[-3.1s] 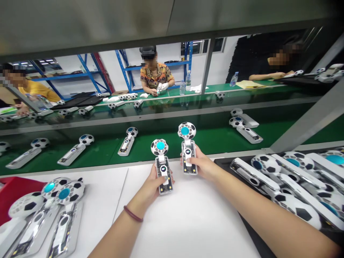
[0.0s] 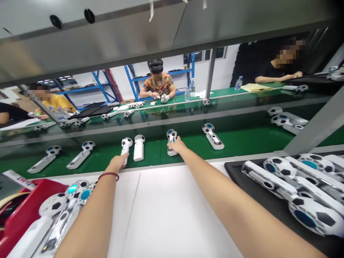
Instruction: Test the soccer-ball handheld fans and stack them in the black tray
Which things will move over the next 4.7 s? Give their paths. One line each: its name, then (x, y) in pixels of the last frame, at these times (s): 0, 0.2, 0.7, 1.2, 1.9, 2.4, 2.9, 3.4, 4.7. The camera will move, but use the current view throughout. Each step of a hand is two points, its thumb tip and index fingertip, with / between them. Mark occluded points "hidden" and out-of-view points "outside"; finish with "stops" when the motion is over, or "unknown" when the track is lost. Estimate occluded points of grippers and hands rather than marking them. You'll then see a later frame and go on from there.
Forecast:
white soccer-ball handheld fan: (125, 151) (123, 139) (179, 180) (174, 175) (175, 171) (176, 170) (177, 171) stops
white soccer-ball handheld fan: (172, 142) (177, 135) (209, 162) (210, 160) (205, 156) (205, 155) (205, 155) (207, 153) (207, 152)
left hand: (130, 154)/(126, 156) (125, 145)/(129, 147) (175, 174)/(183, 169) (176, 171)/(177, 171) (182, 178)/(175, 165) (183, 177)/(175, 165) (184, 178)/(176, 165) (183, 178)/(176, 166) (185, 180)/(179, 166)
right hand: (167, 143)/(174, 137) (174, 135)/(177, 134) (213, 135)/(200, 144) (207, 165)/(209, 145) (202, 166)/(202, 151) (202, 165)/(202, 151) (203, 165)/(202, 151) (204, 164)/(204, 150) (205, 165)/(204, 148)

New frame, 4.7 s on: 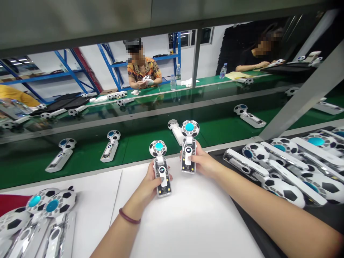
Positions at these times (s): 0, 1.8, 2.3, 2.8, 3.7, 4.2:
white soccer-ball handheld fan: (189, 146) hidden hidden (183, 129) (180, 125) (180, 125)
white soccer-ball handheld fan: (110, 146) (110, 146) (110, 146) (110, 146) (144, 137) (166, 167)
left hand: (167, 176)/(162, 161) (164, 182)/(160, 163) (164, 182)/(160, 163) (164, 177)/(160, 162) (160, 175)/(153, 160) (161, 174)/(154, 161)

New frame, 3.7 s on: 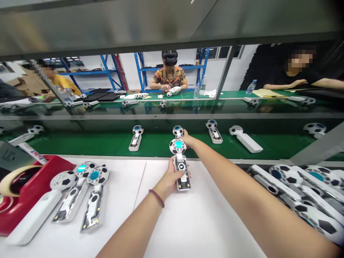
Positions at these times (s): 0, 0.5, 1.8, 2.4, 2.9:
white soccer-ball handheld fan: (181, 165) (181, 164) (187, 166) stops
white soccer-ball handheld fan: (178, 134) (224, 153) (222, 156) (222, 160) (229, 156)
left hand: (187, 170)/(179, 157) (187, 170)/(180, 157) (194, 176)/(186, 159) stops
right hand: (174, 138)/(182, 128) (209, 156)/(213, 150) (214, 150)/(212, 150) (216, 148)/(210, 152) (235, 145)/(218, 152)

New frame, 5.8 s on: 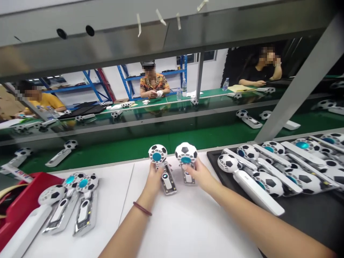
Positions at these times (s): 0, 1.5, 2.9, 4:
left hand: (164, 164)/(163, 159) (173, 178)/(173, 166) (173, 176)/(171, 166) (173, 177)/(169, 167)
right hand: (182, 166)/(182, 155) (182, 169)/(181, 164) stops

